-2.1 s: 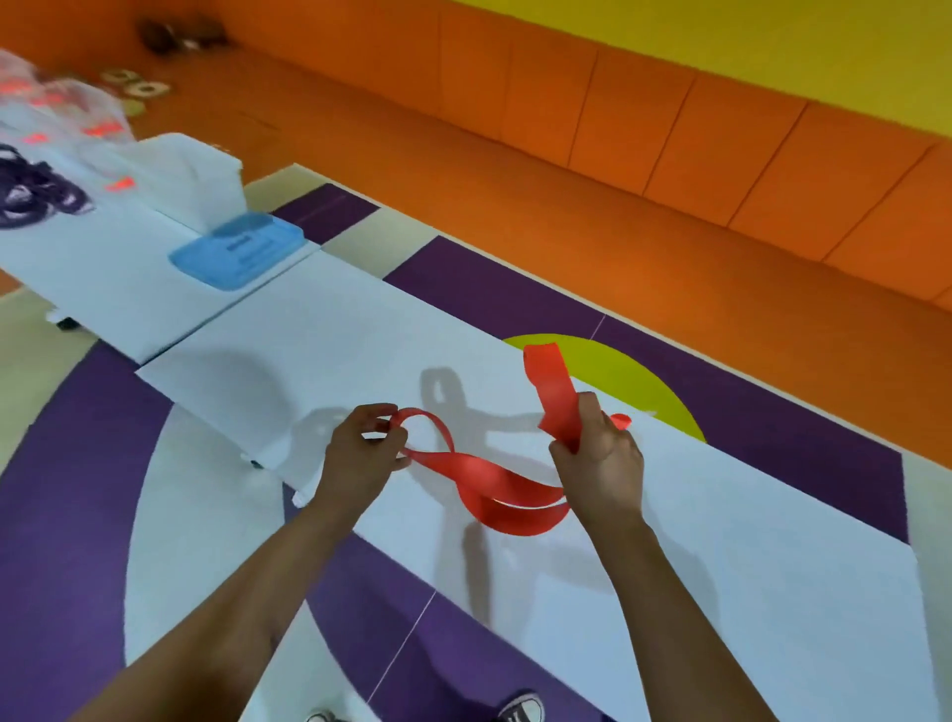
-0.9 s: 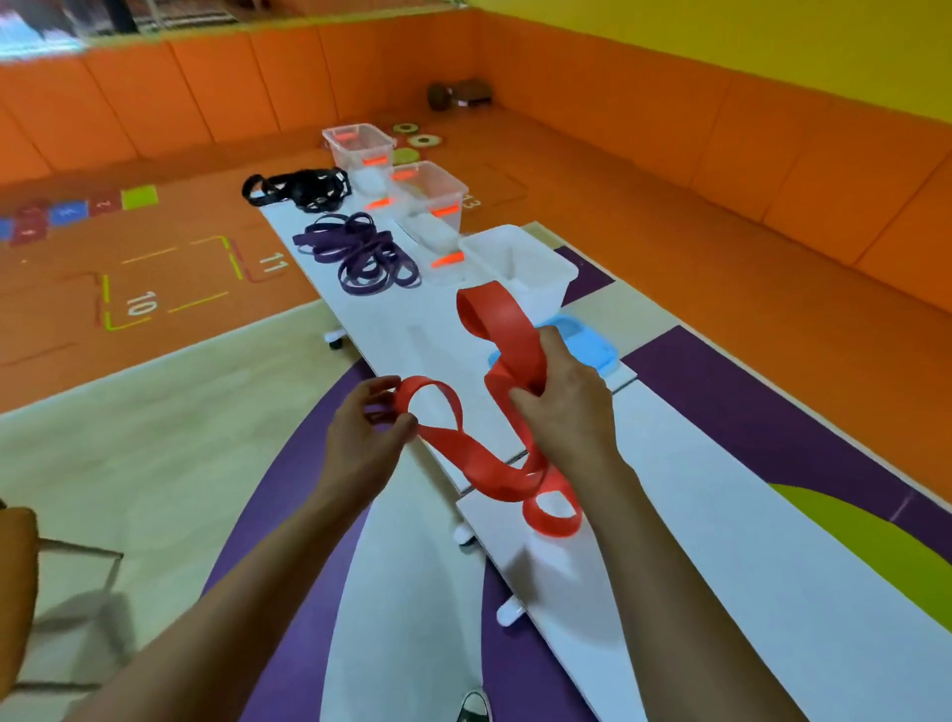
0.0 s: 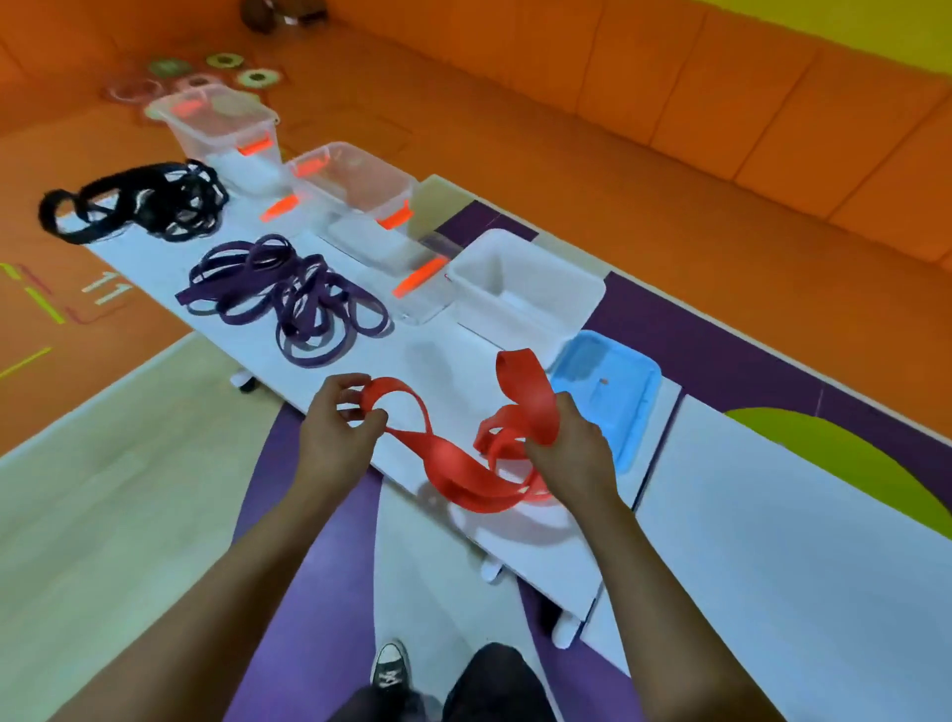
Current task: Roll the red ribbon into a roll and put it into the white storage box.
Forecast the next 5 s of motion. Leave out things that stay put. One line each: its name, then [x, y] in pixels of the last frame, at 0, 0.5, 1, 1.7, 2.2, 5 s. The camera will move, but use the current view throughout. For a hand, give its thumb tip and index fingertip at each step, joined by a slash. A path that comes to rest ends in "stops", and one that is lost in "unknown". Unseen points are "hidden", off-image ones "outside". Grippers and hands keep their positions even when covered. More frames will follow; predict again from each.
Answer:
red ribbon: [483, 454] [491, 451] [525, 428] [530, 448] [523, 447] [567, 476]
left hand: [378, 413]/[370, 382] [360, 368]/[357, 369] [375, 333]/[380, 330] [440, 316]/[462, 312] [410, 287]/[419, 279] [444, 301]/[446, 297]
right hand: [526, 441]/[543, 422] [611, 420]/[611, 446] [811, 464]/[776, 495] [456, 436]/[479, 425] [581, 512]/[592, 522] [746, 559]/[738, 579]

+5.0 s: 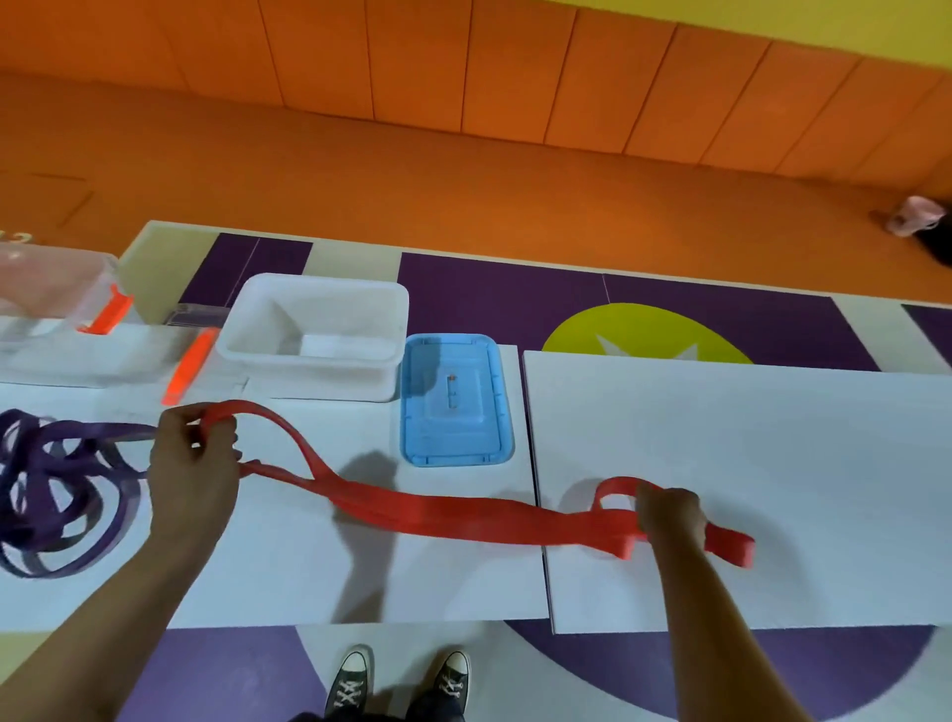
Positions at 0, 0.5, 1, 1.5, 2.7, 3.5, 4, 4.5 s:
red ribbon: [469, 517] [416, 529] [394, 481] [370, 519] [400, 525] [387, 540] [277, 368] [304, 392]
left hand: [224, 413]/[224, 406] [288, 409]/[271, 376] [212, 378]/[238, 334] [252, 359]/[241, 299] [269, 385]/[272, 367] [290, 432]/[300, 410] [283, 374]/[295, 360] [289, 412]/[287, 369]
right hand: [638, 482]/[639, 498] [275, 503]/[312, 365] [317, 358]/[317, 315] [289, 402]/[287, 397] [301, 391]/[270, 333] [303, 432]/[218, 363] [232, 393]/[289, 321] [299, 422]/[275, 322]

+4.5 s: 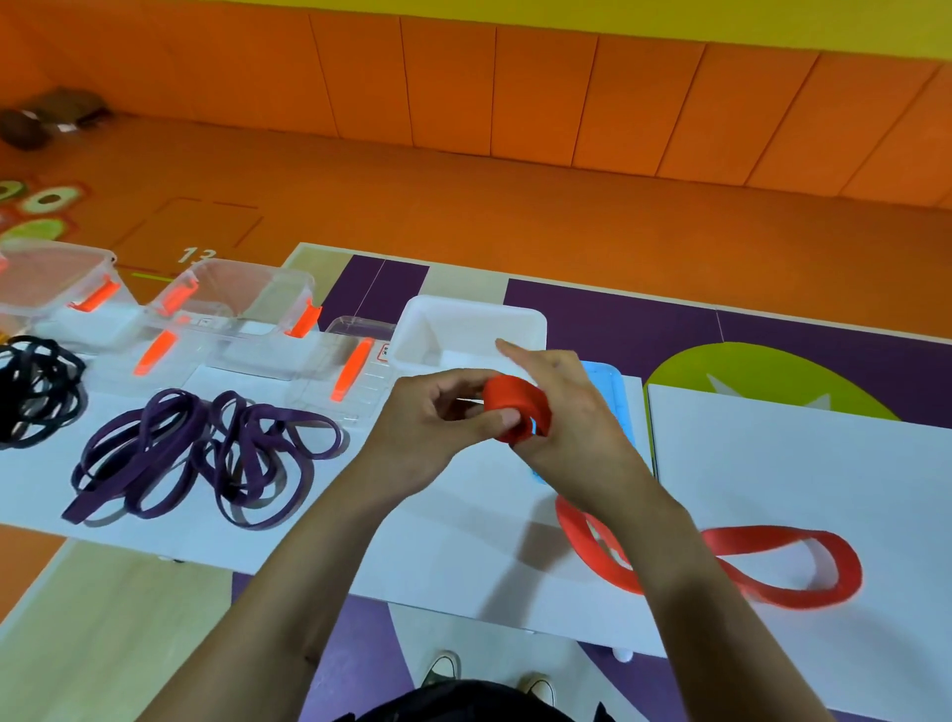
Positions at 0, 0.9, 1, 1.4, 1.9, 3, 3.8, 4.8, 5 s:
red ribbon: [518, 402] [576, 473] [571, 479] [575, 479] [590, 491] [588, 481] [590, 517] [567, 454] [547, 390]
left hand: [509, 417]/[511, 382] [500, 357]/[484, 333] [494, 354]/[481, 337] [458, 377]/[461, 366] [478, 389]/[478, 377] [480, 359]/[483, 352] [526, 387]/[498, 359] [505, 379]/[504, 350] [507, 402]/[501, 370]
right hand: [504, 427]/[499, 342] [504, 404]/[519, 366] [508, 422]/[523, 397] [571, 522]/[579, 485] [663, 555]/[648, 528] [715, 597]/[721, 588] [740, 572]/[775, 552] [523, 388]/[515, 370] [523, 397]/[517, 369]

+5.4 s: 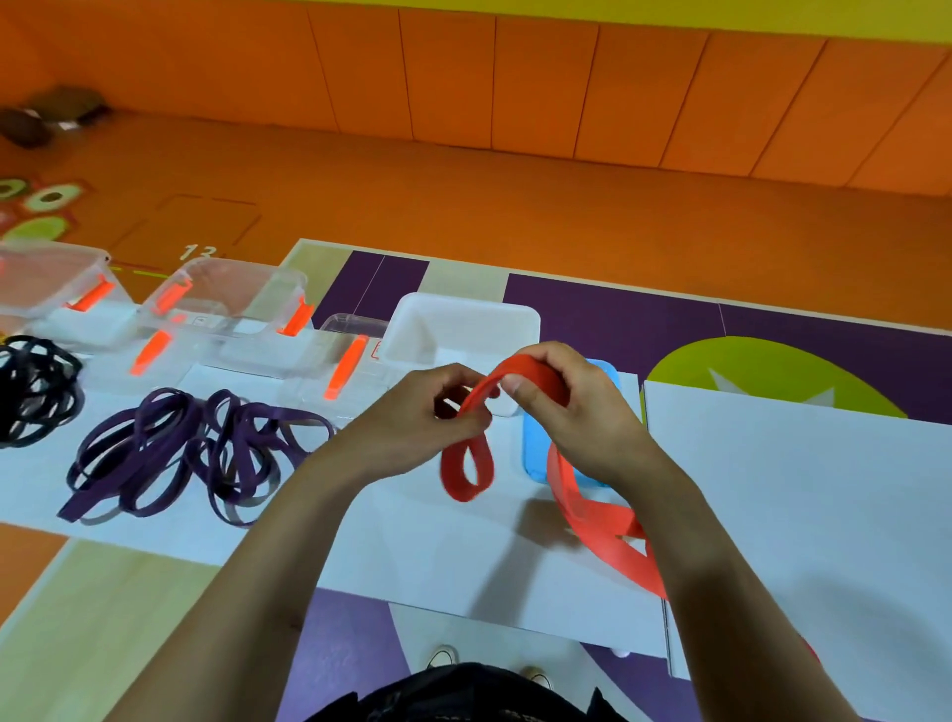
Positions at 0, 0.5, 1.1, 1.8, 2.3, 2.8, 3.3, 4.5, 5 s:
red ribbon: [535, 387] [501, 467] [467, 409] [479, 397] [475, 425] [485, 380] [492, 411] [501, 391] [511, 392]
left hand: [482, 416]/[494, 400] [449, 414]/[474, 390] [448, 404]/[478, 402] [503, 401]/[486, 392] [487, 435]/[488, 420] [490, 384]/[487, 365] [486, 427]/[484, 392] [487, 396]/[482, 371] [491, 398]/[485, 361]
right hand: [509, 376]/[512, 365] [490, 431]/[479, 383] [466, 426]/[446, 369] [456, 437]/[472, 377] [472, 460]/[447, 373] [496, 405]/[494, 378] [487, 438]/[488, 394] [503, 427]/[508, 381] [516, 437]/[530, 385]

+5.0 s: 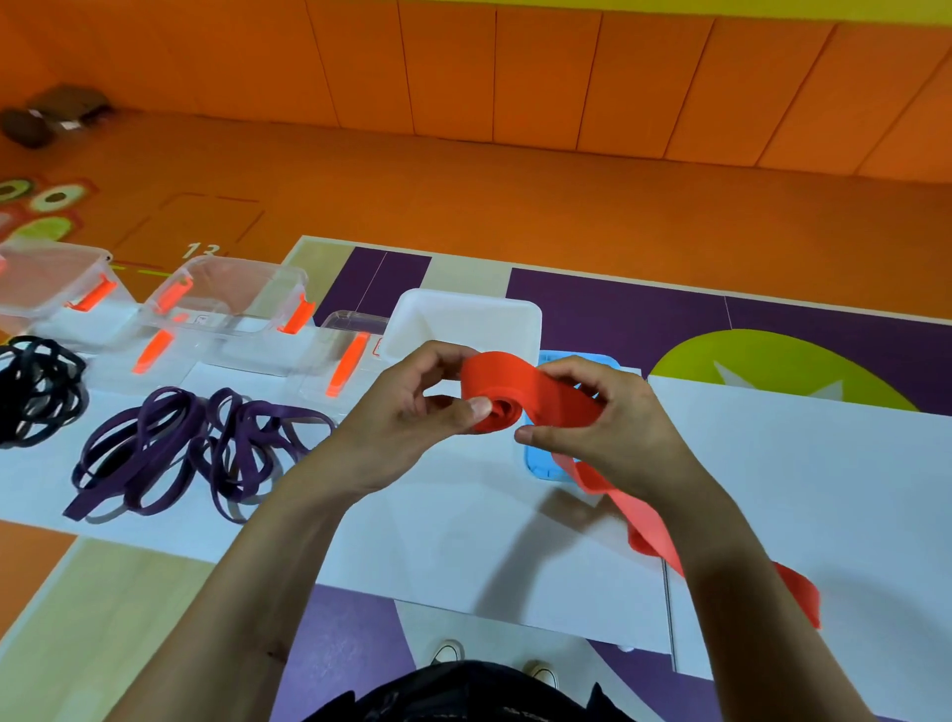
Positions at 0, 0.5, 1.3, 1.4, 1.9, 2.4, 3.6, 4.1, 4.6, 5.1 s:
red ribbon: [509, 390] [505, 378] [503, 389] [498, 367] [504, 389] [483, 374] [497, 388] [514, 383] [515, 399] [520, 396]
left hand: [488, 397]/[483, 359] [482, 379]/[486, 361] [486, 394]/[485, 357] [495, 374]/[483, 340] [499, 401]/[489, 358] [459, 368]/[476, 348] [513, 406]/[509, 362] [498, 379]/[498, 362] [511, 401]/[505, 363] [496, 392]/[492, 368]
right hand: [515, 435]/[528, 383] [511, 412]/[510, 381] [509, 425]/[513, 388] [518, 407]/[518, 373] [509, 421]/[509, 374] [521, 416]/[526, 402] [501, 430]/[508, 381] [527, 408]/[526, 369] [520, 427]/[526, 380] [538, 420]/[538, 366]

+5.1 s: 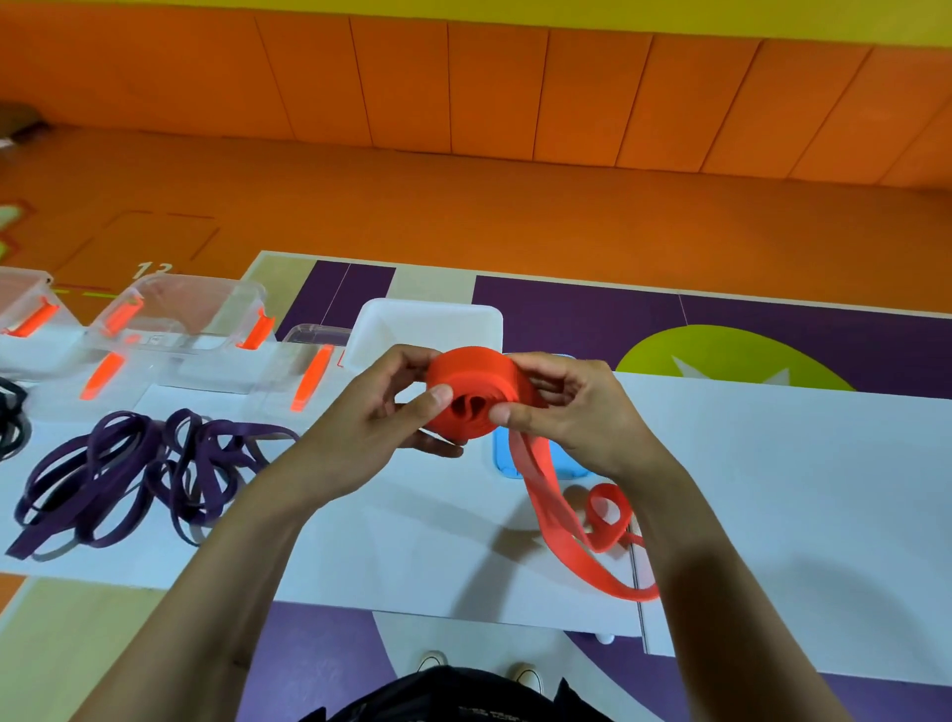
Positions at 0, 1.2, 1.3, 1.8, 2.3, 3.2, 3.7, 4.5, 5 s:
red ribbon: [476, 393] [481, 395] [472, 401] [472, 348] [477, 336] [482, 393] [483, 360] [479, 370] [470, 401]
left hand: [452, 390]/[449, 368] [478, 402]/[464, 364] [476, 406]/[477, 356] [463, 347]/[453, 298] [450, 326]/[449, 287] [477, 374]/[476, 353] [459, 352]/[452, 338] [451, 352]/[449, 337] [449, 340]/[449, 344]
right hand: [494, 415]/[492, 363] [499, 419]/[497, 375] [485, 430]/[487, 382] [495, 403]/[515, 380] [506, 380]/[522, 353] [499, 373]/[492, 379] [507, 369]/[494, 350] [504, 376]/[500, 370] [497, 372]/[496, 389]

